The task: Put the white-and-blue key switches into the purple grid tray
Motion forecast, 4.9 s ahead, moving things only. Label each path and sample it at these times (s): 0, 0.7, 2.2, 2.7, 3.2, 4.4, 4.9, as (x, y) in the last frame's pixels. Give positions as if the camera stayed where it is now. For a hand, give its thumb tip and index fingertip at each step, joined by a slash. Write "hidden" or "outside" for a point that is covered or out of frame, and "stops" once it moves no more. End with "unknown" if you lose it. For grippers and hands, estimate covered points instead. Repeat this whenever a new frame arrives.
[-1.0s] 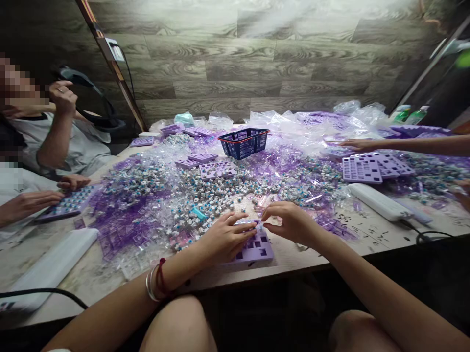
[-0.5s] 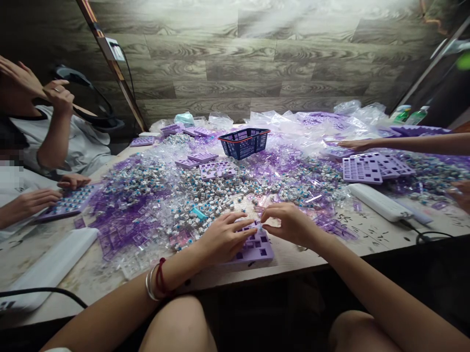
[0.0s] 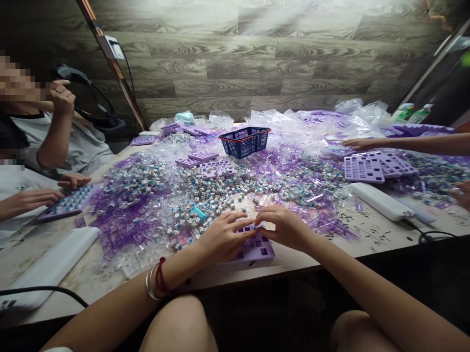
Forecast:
white-and-blue key switch: hidden hidden hidden (240, 203) (245, 214) (246, 227) (243, 227)
white-and-blue key switch: hidden hidden hidden hidden hidden (216, 214) (235, 228)
left hand: (246, 239)/(259, 232) (245, 235)/(258, 229) (218, 199)/(226, 193) (210, 196)/(214, 196) (206, 203)/(215, 201) (212, 217)/(216, 213) (235, 234)/(236, 228)
right hand: (259, 227)/(255, 228) (257, 228)/(256, 232) (257, 203)/(251, 202) (245, 209)/(238, 208) (252, 217)/(244, 217) (249, 230)/(245, 234) (247, 227)/(241, 229)

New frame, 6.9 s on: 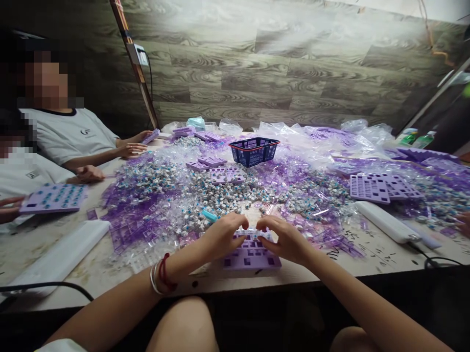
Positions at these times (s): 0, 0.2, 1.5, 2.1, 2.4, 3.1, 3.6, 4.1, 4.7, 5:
white-and-blue key switch: hidden hidden hidden hidden hidden (263, 208) (256, 208) (249, 232) stops
left hand: (244, 236)/(246, 230) (247, 238)/(254, 236) (249, 241)/(251, 243) (247, 247)/(246, 250) (242, 240)/(254, 242) (220, 204)/(232, 198) (209, 197)/(221, 195) (211, 206)/(218, 202) stops
right hand: (263, 235)/(259, 233) (262, 235)/(258, 236) (260, 234)/(258, 241) (261, 236)/(255, 247) (260, 235)/(258, 242) (265, 210)/(264, 206) (259, 208)/(255, 209) (255, 236)/(248, 236) stops

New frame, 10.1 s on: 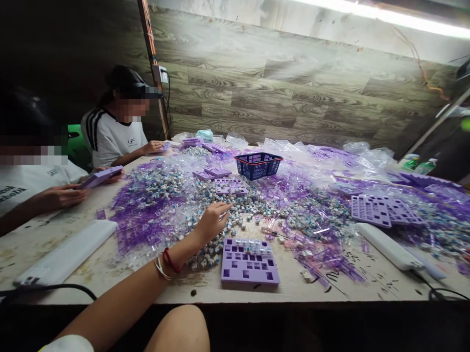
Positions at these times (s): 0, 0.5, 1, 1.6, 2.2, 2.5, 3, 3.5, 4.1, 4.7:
white-and-blue key switch: hidden (252, 238) (246, 240) (242, 230) (250, 241) (249, 243) (249, 245) (248, 246) hidden hidden
left hand: (227, 214)/(233, 207) (250, 237)/(250, 236) (242, 236)/(246, 238) (239, 227)/(246, 230) (252, 245)/(251, 240) (249, 246)/(248, 241) (249, 247)/(248, 244) (249, 249)/(247, 248) stops

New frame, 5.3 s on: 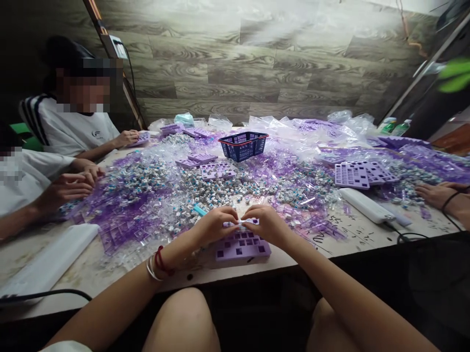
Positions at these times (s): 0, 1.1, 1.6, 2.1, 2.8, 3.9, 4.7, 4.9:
white-and-blue key switch: hidden hidden hidden hidden hidden (246, 197) (239, 228) (238, 227)
left hand: (239, 227)/(238, 228) (246, 244)/(246, 213) (246, 237)/(241, 215) (247, 235)/(241, 215) (236, 235)/(230, 228) (211, 205)/(213, 203) (209, 208)/(208, 204) (209, 206)/(208, 202)
right hand: (243, 224)/(239, 223) (242, 231)/(248, 228) (243, 230)/(249, 229) (244, 228)/(247, 227) (275, 212)/(269, 209) (253, 202)/(246, 201) (246, 229)/(238, 230) (244, 228)/(237, 230)

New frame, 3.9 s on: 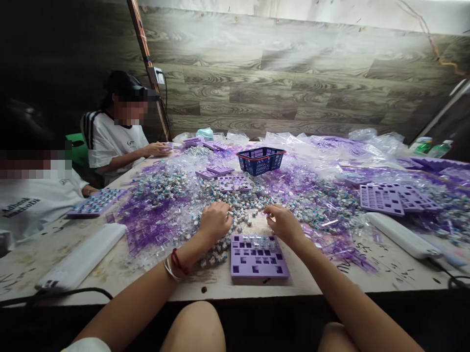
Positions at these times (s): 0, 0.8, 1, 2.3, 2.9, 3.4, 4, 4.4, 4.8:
white-and-blue key switch: (264, 211) (257, 243) (256, 243) (249, 245) (248, 243) (249, 243) (250, 243) (250, 243) (248, 238)
left hand: (230, 216)/(231, 214) (226, 219)/(226, 215) (226, 217)/(226, 213) (228, 221)/(229, 219) (231, 220)/(233, 220) (231, 222)/(232, 221) (231, 221)/(231, 221) (231, 221)/(231, 221) (240, 225)/(240, 224)
right hand: (271, 218)/(264, 216) (264, 245)/(256, 246) (262, 244)/(255, 245) (253, 246)/(248, 248) (251, 243)/(247, 246) (251, 241)/(250, 245) (251, 241)/(250, 246) (251, 242)/(250, 245) (252, 239)/(249, 238)

